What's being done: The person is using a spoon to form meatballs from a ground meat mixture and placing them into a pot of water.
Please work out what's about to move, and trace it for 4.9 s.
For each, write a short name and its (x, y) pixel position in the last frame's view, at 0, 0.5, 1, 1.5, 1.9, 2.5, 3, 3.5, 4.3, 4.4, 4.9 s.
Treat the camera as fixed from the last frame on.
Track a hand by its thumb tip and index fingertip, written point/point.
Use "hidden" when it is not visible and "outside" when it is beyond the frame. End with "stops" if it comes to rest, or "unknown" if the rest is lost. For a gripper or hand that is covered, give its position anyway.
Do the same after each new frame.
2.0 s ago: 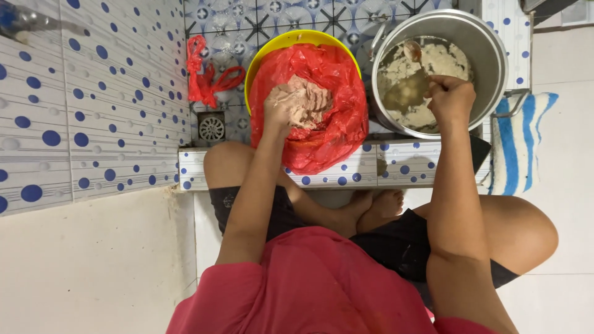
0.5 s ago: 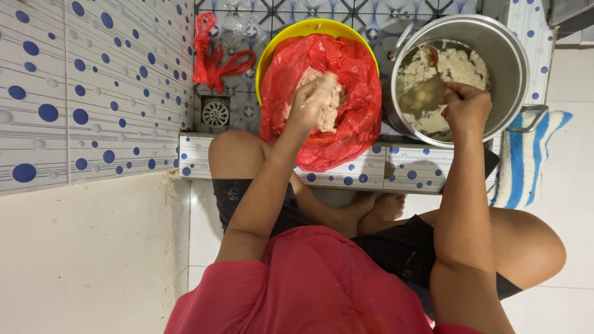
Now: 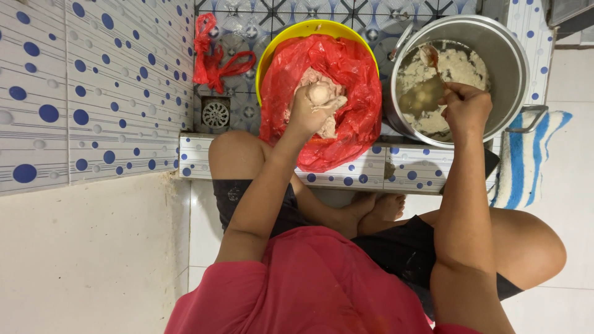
gold metal spoon: (435, 66) (435, 65) (430, 63) (357, 74) (341, 87) (340, 108) (425, 89) (414, 79) (354, 117) (349, 111) (374, 88)
pale pink meatball: (318, 94) (293, 73) (282, 80) (312, 89) (321, 93) (326, 99) (416, 79) hidden hidden hidden hidden
left hand: (343, 101)/(336, 89) (310, 79)/(303, 67) (313, 84)/(287, 96) (336, 101)/(329, 81) (346, 104)/(339, 95) (330, 111)/(327, 102) (329, 106)/(328, 99) (343, 95)/(330, 95) (353, 91)/(343, 88) (338, 76)/(331, 74) (347, 91)/(336, 87)
right hand: (450, 91)/(444, 86) (450, 91)/(444, 85) (445, 90)/(440, 84) (386, 113)/(374, 99) (378, 122)/(366, 110) (362, 131)/(353, 125) (439, 111)/(434, 104) (428, 105)/(427, 99) (374, 134)/(366, 127) (378, 133)/(370, 127) (401, 113)/(392, 106)

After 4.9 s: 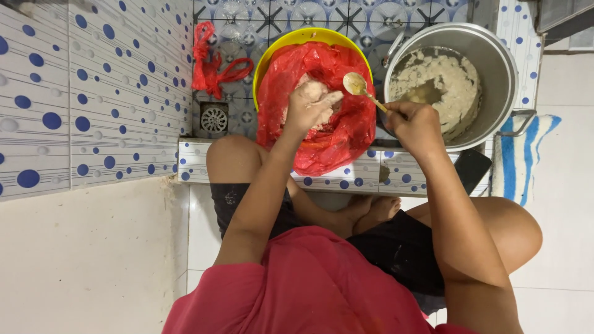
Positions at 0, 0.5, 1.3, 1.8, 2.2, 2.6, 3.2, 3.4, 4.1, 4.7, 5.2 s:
gold metal spoon: (365, 93) (367, 89) (367, 87) (367, 87) (368, 87) (368, 87) (368, 87) (368, 87) (363, 77) (347, 94) (343, 112)
pale pink meatball: (314, 91) (318, 96) (317, 93) (316, 92) (318, 95) (317, 97) (320, 97) (319, 98) (322, 96) (324, 97) (331, 105)
left hand: (339, 95)/(329, 92) (344, 102)/(338, 93) (344, 99)/(338, 94) (345, 102)/(330, 104) (342, 99)/(336, 86) (343, 101)/(330, 104) (346, 106)/(339, 91) (345, 107)/(333, 102) (348, 108)/(339, 90) (348, 104)/(337, 101) (329, 111)/(331, 105)
right hand: (391, 117)/(383, 109) (391, 111)/(385, 105) (393, 111)/(385, 105) (392, 111)/(386, 106) (392, 110)/(386, 105) (392, 111)/(386, 106) (392, 111)/(387, 105) (393, 111)/(387, 107) (391, 113)/(383, 103) (379, 127)/(370, 115) (370, 137)/(361, 131)

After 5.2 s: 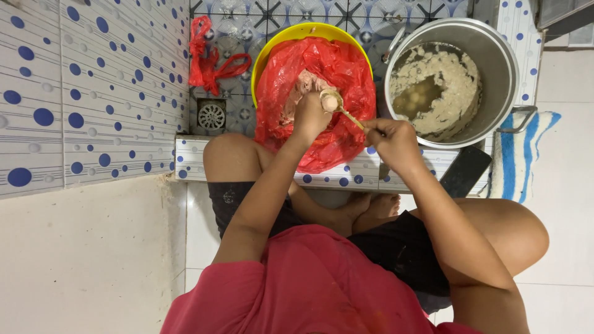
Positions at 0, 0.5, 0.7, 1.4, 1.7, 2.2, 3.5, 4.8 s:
gold metal spoon: (342, 109) (410, 91) (420, 104) (359, 113) (353, 126) (372, 112) (422, 70) (422, 67)
pale pink meatball: (329, 102) (399, 80) (412, 96) hidden hidden hidden hidden hidden
left hand: (328, 108)/(329, 102) (326, 110)/(324, 105) (327, 108)/(324, 108) (335, 92)/(325, 92) (350, 102)/(349, 98) (321, 89)/(310, 89) (348, 109)/(341, 109) (347, 102)/(340, 103)
right hand: (369, 134)/(360, 128) (424, 111)/(419, 104) (434, 117)/(429, 114) (382, 133)/(375, 128) (375, 138)/(368, 135) (394, 138)/(385, 131) (445, 103)/(436, 97) (444, 102)/(436, 97)

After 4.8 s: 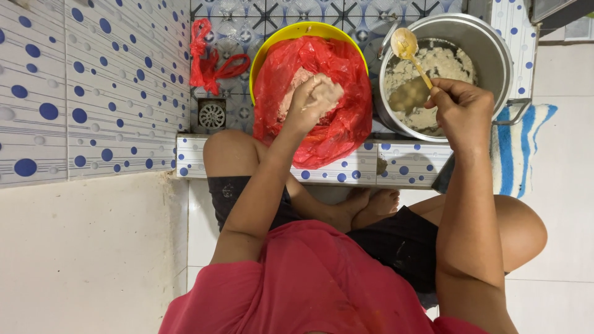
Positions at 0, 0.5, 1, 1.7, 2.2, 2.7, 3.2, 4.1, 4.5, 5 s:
gold metal spoon: (412, 57) (411, 57) (412, 57) (409, 57) (406, 60) (401, 62) (353, 88) (337, 111) (393, 90) (422, 79)
pale pink meatball: (320, 90) (317, 91) (319, 87) (316, 91) (319, 91) (318, 90) (324, 96) (324, 102) (381, 78) hidden
left hand: (340, 92)/(333, 93) (344, 99)/(333, 94) (322, 77)/(330, 98) (345, 96)/(332, 100) (346, 104)/(337, 80) (350, 106)/(326, 106) (351, 108)/(341, 92) (331, 110)/(329, 104) (327, 104)/(324, 102) (330, 101)/(324, 99)
right hand: (434, 90)/(427, 86) (434, 89)/(425, 86) (436, 90)/(425, 87) (432, 89)/(423, 84) (431, 92)/(421, 86) (427, 93)/(418, 86) (388, 121)/(377, 112) (364, 135)/(354, 129) (415, 113)/(407, 109) (433, 104)/(430, 97)

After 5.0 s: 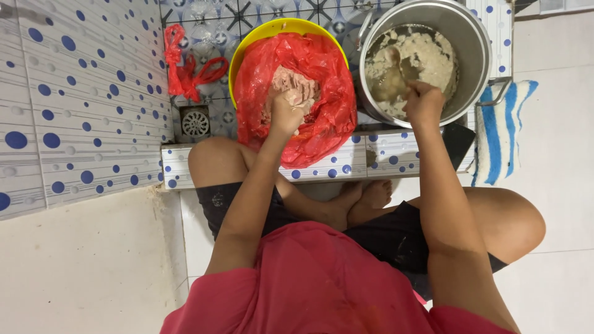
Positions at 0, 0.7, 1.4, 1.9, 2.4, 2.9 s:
gold metal spoon: (399, 66) (333, 127) (349, 95) (348, 87) stops
left hand: (309, 97)/(303, 96) (328, 110)/(326, 106) (287, 96)/(276, 93) (305, 116)/(304, 110) (320, 120)/(312, 117) (320, 111)/(314, 111)
right hand: (412, 91)/(408, 84) (355, 130)/(347, 127) (379, 116)/(370, 108) (380, 110)/(370, 104) stops

